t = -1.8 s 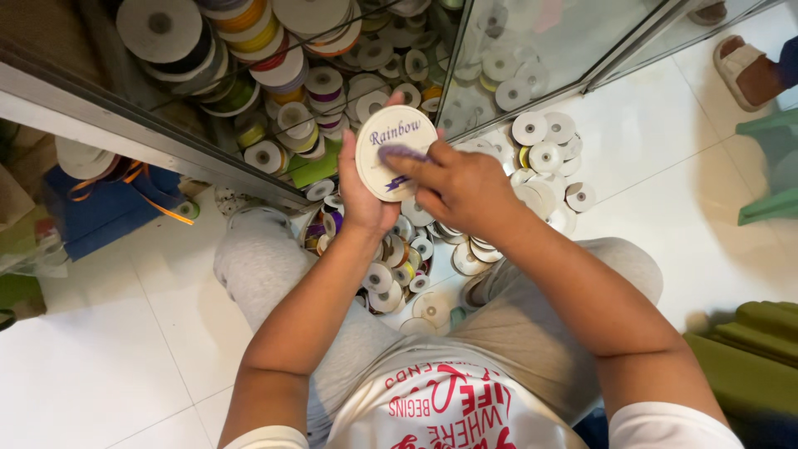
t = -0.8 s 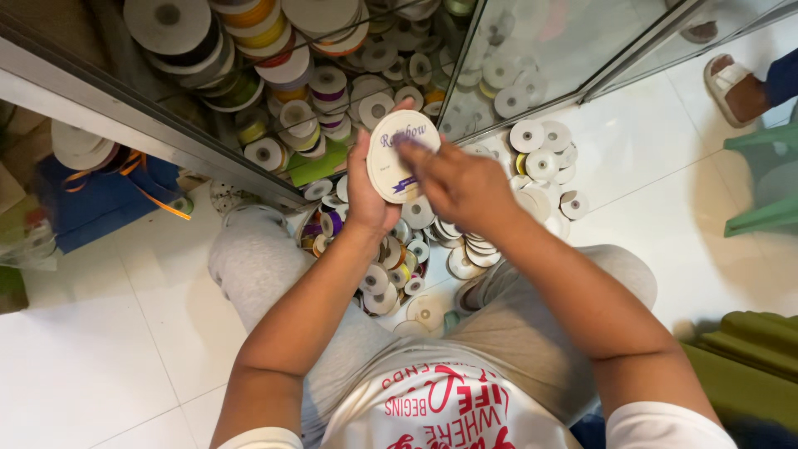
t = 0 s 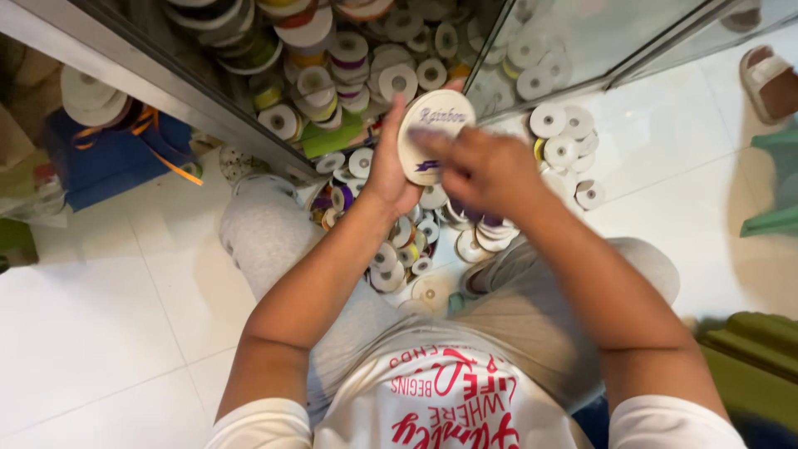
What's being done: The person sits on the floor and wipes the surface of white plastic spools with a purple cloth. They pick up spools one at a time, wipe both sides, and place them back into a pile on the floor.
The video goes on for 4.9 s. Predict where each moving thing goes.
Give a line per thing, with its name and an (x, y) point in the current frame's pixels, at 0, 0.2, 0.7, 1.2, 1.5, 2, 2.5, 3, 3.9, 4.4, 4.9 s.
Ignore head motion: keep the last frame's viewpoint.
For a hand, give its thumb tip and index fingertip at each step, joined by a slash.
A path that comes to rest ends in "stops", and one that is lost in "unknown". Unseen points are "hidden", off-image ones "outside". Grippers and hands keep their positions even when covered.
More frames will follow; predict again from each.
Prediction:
white spool with purple Rainbow label: (436, 137) (444, 141) (426, 124) (461, 129) (468, 160) (432, 128) (415, 133) (415, 139) (432, 149) (426, 142) (427, 142)
purple cloth: (439, 147) (429, 147) (468, 169) (512, 143) (527, 163) (477, 191) (412, 147) (445, 171) (458, 185) (412, 160) (448, 192)
left hand: (398, 99)/(454, 96) (414, 100)/(473, 99) (374, 129)/(404, 68) (407, 122)/(466, 112) (434, 133)/(486, 133) (383, 105)/(430, 80) (358, 115)/(422, 88) (380, 132)/(412, 88) (403, 111)/(445, 102) (390, 119)/(436, 95) (393, 109)/(432, 95)
right hand: (443, 177)/(414, 145) (450, 180)/(419, 147) (461, 140)/(478, 87) (497, 130)/(501, 77) (501, 150)/(495, 97) (459, 165)/(438, 123) (435, 188)/(408, 153) (440, 164)/(434, 110) (452, 165)/(433, 118) (429, 205)/(402, 166) (447, 174)/(432, 119)

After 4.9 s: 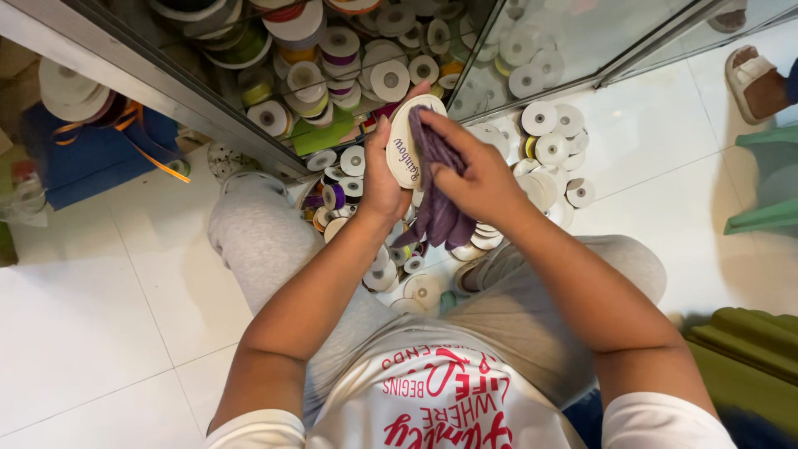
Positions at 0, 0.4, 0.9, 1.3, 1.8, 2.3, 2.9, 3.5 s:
white spool with purple Rainbow label: (418, 142) (418, 141) (413, 141) (388, 127) (451, 155) (444, 142) (435, 116) outside
purple cloth: (439, 193) (435, 193) (430, 195) (440, 196) (491, 154) (479, 122) (504, 167) (491, 189)
left hand: (383, 109)/(423, 95) (381, 110)/(429, 102) (371, 117)/(418, 94) (339, 114)/(379, 74) (450, 185)/(457, 156) (448, 177)/(446, 152) (429, 115)/(428, 118) (374, 7)/outside
right hand: (438, 175)/(422, 119) (432, 191)/(413, 139) (425, 182)/(395, 148) (437, 185)/(413, 150) (482, 152)/(463, 123) (482, 140)/(461, 102) (510, 143)/(486, 110) (494, 174)/(463, 150)

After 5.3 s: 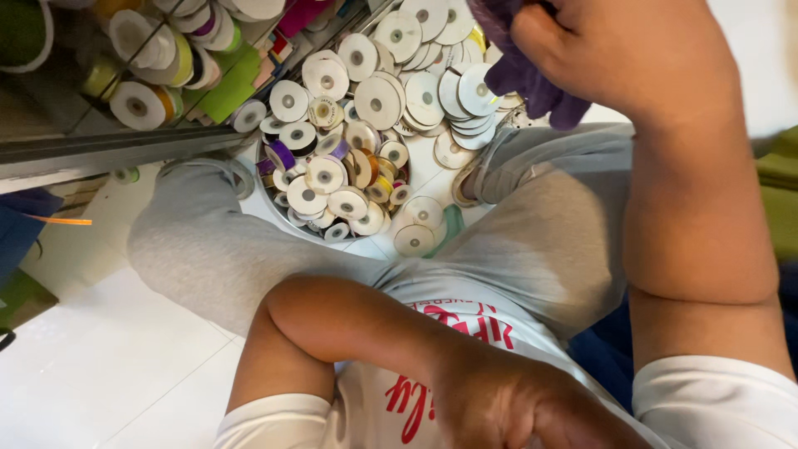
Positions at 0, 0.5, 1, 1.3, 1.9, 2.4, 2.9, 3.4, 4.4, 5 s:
purple cloth: (524, 69) (575, 34) (571, 27) (554, 31) (518, 34) (546, 25) (529, 27) (466, 6) (351, 127) (334, 133)
plain cream ribbon spool: (424, 97) (424, 97) (461, 81) (453, 71) (385, 143) (424, 101) (426, 89) (323, 6) (119, 176) (156, 161)
right hand: (543, 34)/(527, 71) (606, 20)/outside (599, 38)/outside (568, 25)/outside outside (525, 5)/outside (493, 10)/outside outside (326, 106)/(274, 54) (310, 114)/(252, 51)

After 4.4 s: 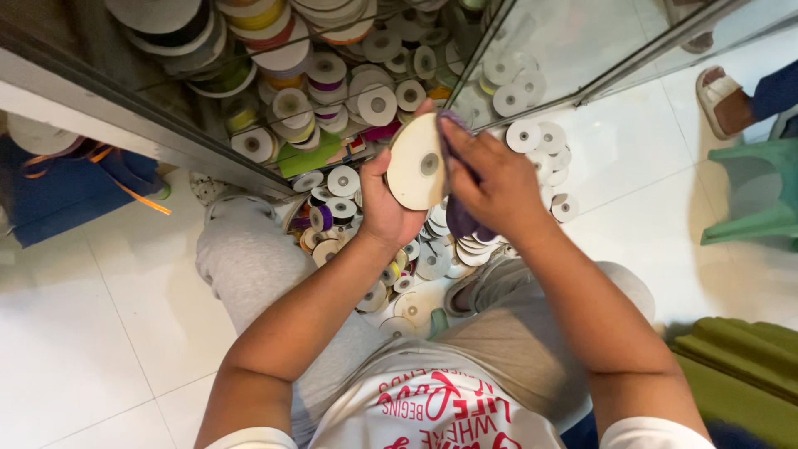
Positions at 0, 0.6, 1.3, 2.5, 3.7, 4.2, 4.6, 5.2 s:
purple cloth: (461, 193) (446, 195) (438, 194) (399, 178) (469, 177) (454, 129) (416, 157) (429, 136)
left hand: (382, 141)/(421, 113) (371, 156)/(401, 109) (375, 155)/(415, 114) (382, 126)/(440, 124) (366, 140)/(424, 138) (395, 150)/(441, 136) (385, 133)/(432, 119) (376, 129)/(430, 128)
right hand: (448, 178)/(436, 141) (433, 180)/(422, 136) (427, 184)/(416, 138) (417, 211)/(390, 184) (461, 168)/(448, 144) (460, 173)/(441, 145) (433, 193)/(408, 162) (438, 183)/(417, 154)

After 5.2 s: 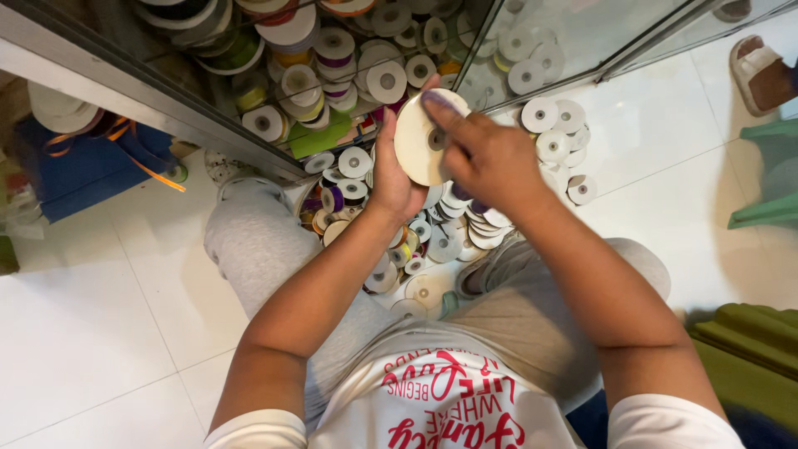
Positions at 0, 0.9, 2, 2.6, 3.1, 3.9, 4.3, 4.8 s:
purple cloth: (439, 106) (458, 180) (441, 207) (438, 192) (444, 203) (459, 162) (480, 142) (481, 132)
plain cream ribbon spool: (433, 137) (425, 133) (416, 127) (432, 137) (427, 142) (410, 117) (431, 134) (426, 128)
left hand: (383, 96)/(438, 95) (380, 114)/(422, 84) (371, 106)/(422, 78) (406, 96)/(455, 105) (401, 104)/(447, 111) (358, 122)/(395, 74) (374, 122)/(427, 109) (384, 116)/(432, 95)
right hand: (448, 156)/(426, 125) (453, 158)/(431, 120) (431, 187)/(405, 155) (445, 168)/(416, 143) (432, 179)/(403, 155) (452, 134)/(473, 80) (458, 142)/(476, 69) (464, 137)/(464, 90)

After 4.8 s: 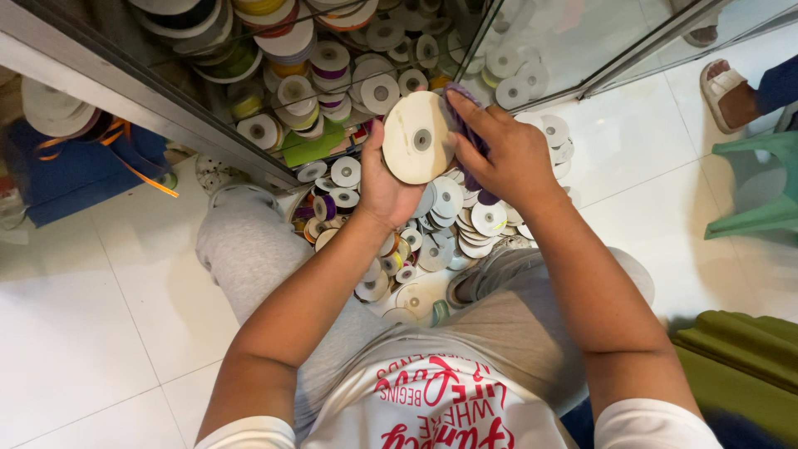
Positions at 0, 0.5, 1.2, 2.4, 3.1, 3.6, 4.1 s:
purple cloth: (471, 143) (449, 175) (443, 197) (446, 206) (425, 165) (451, 174) (481, 127)
plain cream ribbon spool: (419, 138) (413, 142) (414, 148) (424, 155) (421, 153) (405, 137) (430, 141)
left hand: (379, 127)/(424, 108) (372, 117)/(408, 97) (373, 123)/(415, 98) (380, 120)/(435, 115) (385, 113)/(431, 111) (363, 113)/(401, 93) (382, 137)/(423, 125)
right hand: (454, 148)/(455, 104) (441, 160)/(425, 123) (430, 169)/(413, 127) (437, 172)/(412, 136) (430, 176)/(403, 143) (443, 155)/(434, 108) (458, 131)/(484, 63)

